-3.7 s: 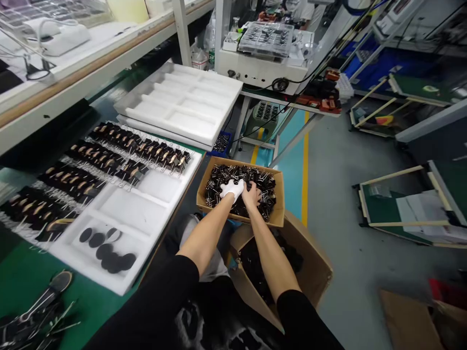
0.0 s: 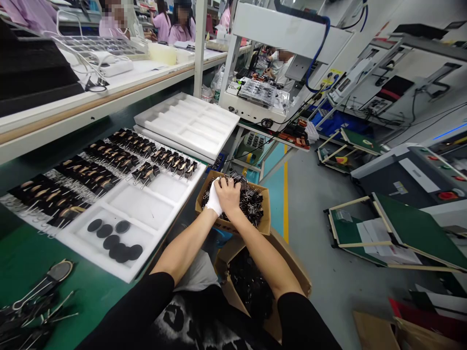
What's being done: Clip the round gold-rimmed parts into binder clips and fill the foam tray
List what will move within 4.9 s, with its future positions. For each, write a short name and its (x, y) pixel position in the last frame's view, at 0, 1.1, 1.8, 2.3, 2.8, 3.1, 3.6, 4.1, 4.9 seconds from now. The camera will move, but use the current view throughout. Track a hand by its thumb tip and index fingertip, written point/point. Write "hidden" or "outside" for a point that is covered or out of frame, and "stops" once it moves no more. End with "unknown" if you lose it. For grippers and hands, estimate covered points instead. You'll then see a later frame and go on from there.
bunch of black binder clips: (221, 185) (216, 175) hidden outside outside outside outside outside outside
gold-rimmed part with pad and clip: (61, 270) (61, 270) (61, 270) (61, 270) (61, 270) (61, 270) (61, 270) (34, 288) outside
right hand: (220, 185)/(216, 183) (207, 179)/(203, 175) unknown

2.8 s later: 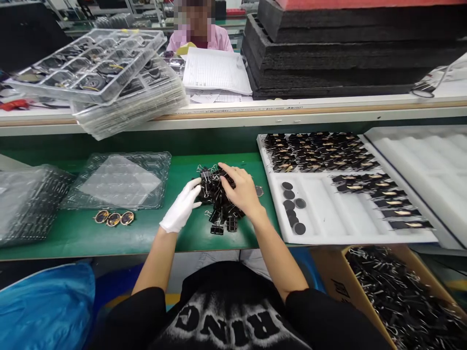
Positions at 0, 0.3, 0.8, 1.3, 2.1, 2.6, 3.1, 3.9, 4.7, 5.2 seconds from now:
bunch of black binder clips: (215, 190) (219, 197) (223, 198) (232, 200) stops
gold-rimmed part with pad and clip: (259, 192) (259, 192) (259, 192) (259, 188) (258, 180) (255, 189) (259, 179) (263, 170) (269, 177) (282, 194)
black binder clip: hidden hidden hidden hidden (196, 184) (199, 180) (248, 177) (255, 170) (258, 177) (272, 192)
left hand: (199, 185)/(203, 178) (194, 183)/(197, 180) (197, 163)/(207, 162) (195, 180)/(200, 171) (196, 182)/(187, 190) (199, 169)/(198, 179) (248, 179)/(232, 183) (248, 168)/(242, 182) (254, 183)/(251, 175) (280, 194)/(275, 197)
right hand: (223, 177)/(218, 165) (235, 174)/(231, 158) (216, 200)/(212, 197) (263, 192)/(255, 181) (259, 176)/(261, 173) (260, 184)/(250, 184) (256, 182)/(252, 179) (263, 167)/(261, 167) (295, 171)/(266, 165) (289, 197)/(287, 187)

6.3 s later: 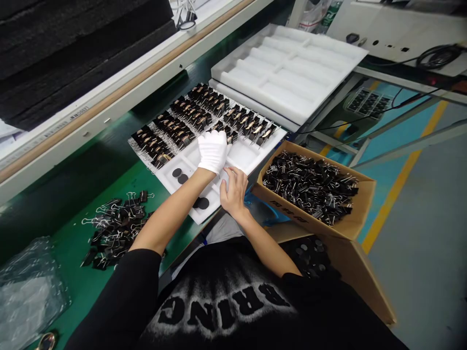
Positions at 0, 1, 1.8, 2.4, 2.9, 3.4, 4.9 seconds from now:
round gold-rimmed part: outside outside outside outside outside outside (95, 301)
round black pad: (197, 184) (197, 184) (197, 184) (197, 184) (197, 184) (198, 187) (126, 268)
left hand: (228, 143)/(220, 138) (228, 234)/(222, 211) (160, 254)/(121, 243) (109, 254)/(95, 248) (55, 332)/(37, 346) (81, 329)/(56, 343) (118, 285)/(106, 287)
right hand: (224, 180)/(223, 168) (258, 230)/(267, 224) (199, 189)/(193, 185) (185, 247)/(169, 247) (189, 211)/(161, 205) (197, 198)/(189, 190) (112, 278)/(117, 263)

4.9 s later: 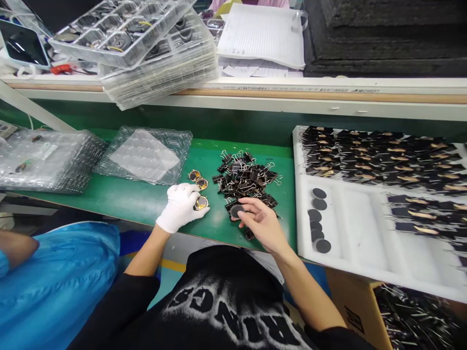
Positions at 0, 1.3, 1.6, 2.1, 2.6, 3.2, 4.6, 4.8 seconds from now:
round gold-rimmed part: (201, 203) (283, 224) (286, 225) (284, 219) (309, 221) (315, 230) (315, 230) (313, 243)
round black pad: (237, 211) (270, 218) (272, 218) (268, 213) (285, 212) (283, 219) (282, 218) (281, 227)
black binder clip: hidden (218, 176) (219, 177) (255, 201) (267, 205) (271, 217) (285, 208) (298, 234)
black binder clip: hidden hidden hidden hidden hidden hidden (263, 201) (270, 211)
left hand: (208, 207)/(200, 199) (220, 181)/(218, 178) (214, 173)/(210, 178) (251, 195)/(248, 200) (257, 206)/(239, 210) (257, 214)/(245, 222) (262, 205)/(260, 200) (262, 215)/(246, 210)
right hand: (237, 212)/(238, 202) (269, 225)/(272, 214) (271, 224)/(273, 213) (265, 218)/(269, 205) (283, 218)/(286, 206) (279, 227)/(282, 214) (279, 222)/(271, 215) (276, 231)/(272, 224)

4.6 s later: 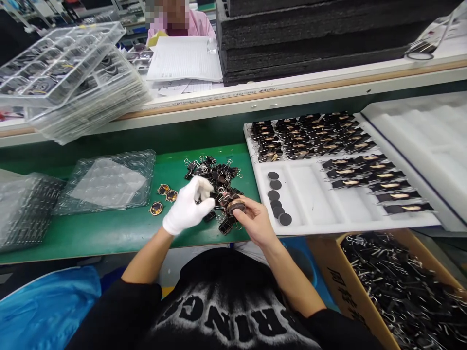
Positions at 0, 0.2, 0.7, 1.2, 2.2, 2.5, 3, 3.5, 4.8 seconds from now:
round gold-rimmed part: (236, 207) (238, 216) (249, 208) (249, 214) (359, 183) hidden hidden hidden hidden
round black pad: (237, 207) (238, 215) (249, 207) (249, 212) hidden hidden hidden hidden hidden
black binder clip: (235, 197) (249, 216) (260, 210) (259, 216) hidden hidden hidden hidden hidden
black binder clip: (217, 196) (228, 204) (232, 205) (240, 213) hidden hidden hidden hidden hidden
round gold-rimmed part: (156, 208) (156, 208) (156, 208) (156, 208) (156, 208) (156, 208) (156, 208) hidden (238, 208)
round black pad: (285, 219) (285, 219) (285, 219) (285, 219) (285, 219) (285, 219) (285, 219) (285, 222) (240, 207)
left hand: (217, 200)/(215, 197) (222, 209)/(207, 209) (221, 204)/(209, 212) (233, 215)/(221, 215) (358, 191)/(344, 184) (368, 194)/(349, 187) (285, 201)/(288, 197) (172, 208)/(171, 188) (244, 217)/(238, 200)
right hand: (230, 211)/(227, 207) (231, 219)/(229, 214) (242, 212)/(241, 212) (241, 221)/(246, 224) (299, 218)/(293, 210) (299, 218)/(293, 214) (300, 220)/(294, 217) (282, 220)/(288, 221) (239, 208)/(239, 201)

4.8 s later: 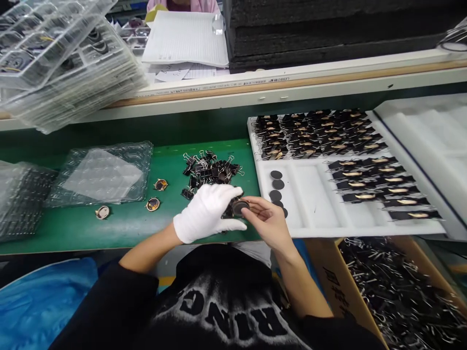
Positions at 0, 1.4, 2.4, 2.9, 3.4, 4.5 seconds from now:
round gold-rimmed part: (237, 207) (235, 215) (255, 203) (271, 205) (266, 212) (242, 211)
round black pad: (240, 208) (236, 221) (256, 204) (272, 206) (268, 213) (242, 214)
black binder clip: hidden hidden (241, 204) (259, 207) (263, 219) (251, 214)
black binder clip: hidden hidden hidden hidden (210, 165) (228, 199)
left hand: (244, 219)/(239, 200) (229, 208)/(228, 208) (229, 208)/(218, 216) (219, 190)/(215, 194) (211, 170)/(206, 173) (226, 205)/(212, 202)
right hand: (240, 209)/(239, 201) (239, 217)/(237, 210) (257, 202)/(254, 196) (273, 202)/(268, 197) (269, 202)/(261, 205) (232, 213)/(230, 212)

